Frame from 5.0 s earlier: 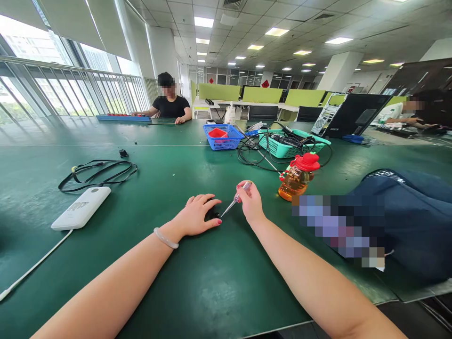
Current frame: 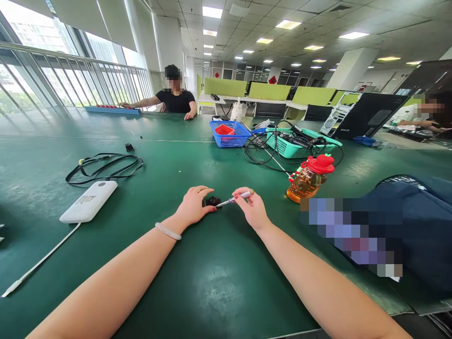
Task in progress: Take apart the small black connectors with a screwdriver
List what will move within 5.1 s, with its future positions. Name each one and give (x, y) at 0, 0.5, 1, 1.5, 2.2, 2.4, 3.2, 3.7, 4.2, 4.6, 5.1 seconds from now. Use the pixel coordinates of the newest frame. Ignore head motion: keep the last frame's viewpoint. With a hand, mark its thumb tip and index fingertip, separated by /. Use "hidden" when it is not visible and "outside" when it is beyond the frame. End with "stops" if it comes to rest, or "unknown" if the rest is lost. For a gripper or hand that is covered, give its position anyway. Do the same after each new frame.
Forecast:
slim silver screwdriver: (234, 199) (231, 208) (227, 218) (226, 217) (227, 215) (228, 214) (229, 214) (231, 209) (239, 195) stops
small black connector: (213, 202) (212, 203) (212, 202) (212, 203) (213, 202) (212, 202) (212, 202) (212, 202) (213, 202) (213, 204) (216, 210)
left hand: (214, 207)/(214, 191) (214, 207)/(213, 199) (214, 207)/(212, 199) (214, 207)/(213, 199) (215, 207)/(213, 200) (215, 207)/(213, 200) (214, 207)/(213, 200) (215, 207)/(212, 200) (215, 208)/(212, 200) (216, 208)/(213, 201) (218, 216)/(218, 207)
right hand: (235, 194)/(233, 197) (226, 207)/(225, 208) (219, 215)/(222, 217) (217, 216)/(221, 215) (219, 213)/(224, 217) (219, 213)/(224, 216) (222, 210)/(226, 215) (226, 205)/(229, 210) (237, 189)/(239, 194) (241, 187)/(240, 191) (240, 187)/(239, 194)

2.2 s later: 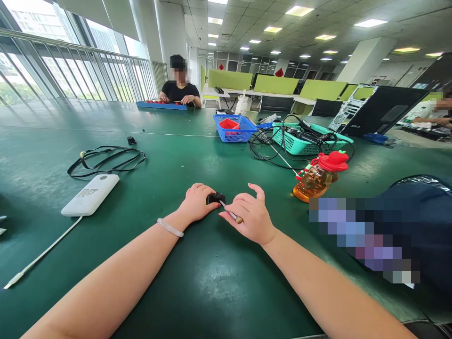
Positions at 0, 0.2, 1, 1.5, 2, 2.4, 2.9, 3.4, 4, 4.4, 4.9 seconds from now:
slim silver screwdriver: (232, 213) (233, 212) (234, 212) (236, 206) (244, 192) (245, 191) (243, 194) (246, 196) (251, 199) (241, 205) (244, 195)
small black connector: (216, 199) (216, 199) (216, 198) (216, 198) (216, 198) (216, 200) (220, 207) (223, 213) (220, 205) stops
left hand: (218, 204)/(216, 196) (218, 204)/(216, 196) (218, 203)/(216, 196) (219, 204)/(216, 197) (219, 204)/(216, 196) (219, 205)/(216, 198) (222, 213)/(222, 204) (225, 220)/(225, 210) (223, 210)/(222, 202) (223, 212)/(221, 199) (222, 212)/(220, 198)
right hand: (223, 211)/(228, 214) (224, 210)/(229, 213) (227, 207)/(231, 213) (231, 203)/(233, 208) (242, 186)/(245, 191) (246, 184)/(246, 188) (246, 184)/(244, 191) (248, 182)/(246, 193) (248, 181)/(252, 197) (235, 198)/(238, 207) (243, 186)/(244, 197)

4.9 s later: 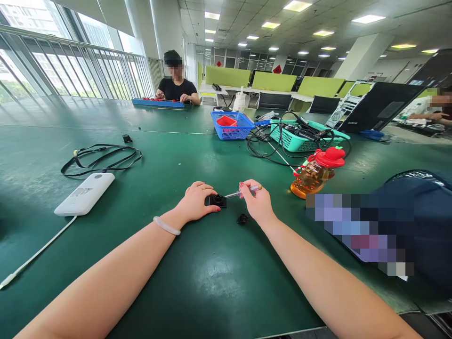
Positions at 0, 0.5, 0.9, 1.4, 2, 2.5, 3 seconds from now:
slim silver screwdriver: (242, 192) (243, 197) (231, 204) (234, 195) (256, 189) (247, 197) (243, 192)
left hand: (220, 209)/(218, 196) (220, 211)/(216, 197) (220, 210)/(216, 197) (220, 210)/(216, 197) (212, 189)/(213, 182) (206, 191)/(211, 189) (224, 210)/(228, 195)
right hand: (240, 183)/(241, 194) (238, 188)/(239, 200) (221, 205)/(221, 208) (229, 195)/(226, 197) (257, 178)/(259, 167) (245, 187)/(243, 179) (245, 182)/(248, 179)

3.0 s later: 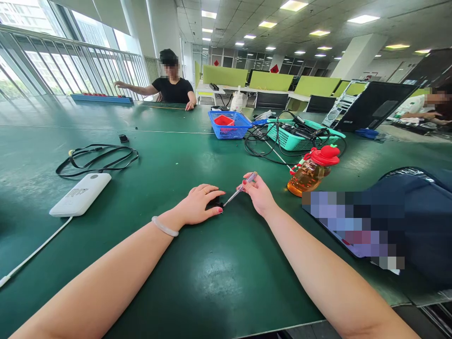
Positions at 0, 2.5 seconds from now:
right hand: (242, 181)/(245, 178) (236, 189)/(234, 181)

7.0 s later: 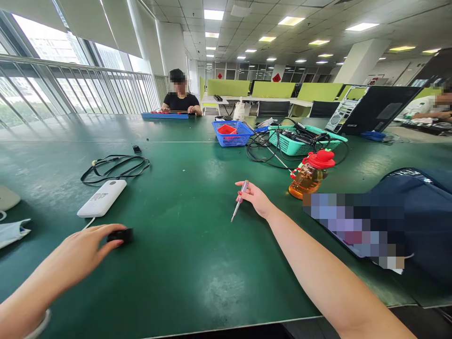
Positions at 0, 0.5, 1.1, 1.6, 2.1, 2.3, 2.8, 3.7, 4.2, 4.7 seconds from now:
slim silver screwdriver: (239, 201) (240, 200) (239, 207) (226, 222) (225, 227) (225, 227) (223, 227) (226, 220) stops
small black connector: (121, 235) (216, 203) (212, 205) stops
left hand: (121, 238)/(126, 229) (219, 205)/(219, 203) (213, 209)/(217, 193) stops
right hand: (237, 193)/(236, 185) (238, 191)/(238, 186) (232, 206)/(238, 206) (221, 223)/(219, 229) (227, 228)/(215, 233) (228, 229)/(217, 234) (228, 231)/(218, 235) (219, 223)/(220, 224) (222, 220)/(221, 224) (221, 220)/(221, 224)

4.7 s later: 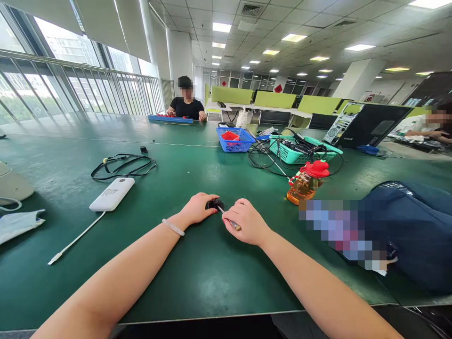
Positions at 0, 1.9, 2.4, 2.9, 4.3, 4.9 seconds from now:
slim silver screwdriver: (230, 219) hidden (421, 256) (439, 286) (229, 223) (228, 221)

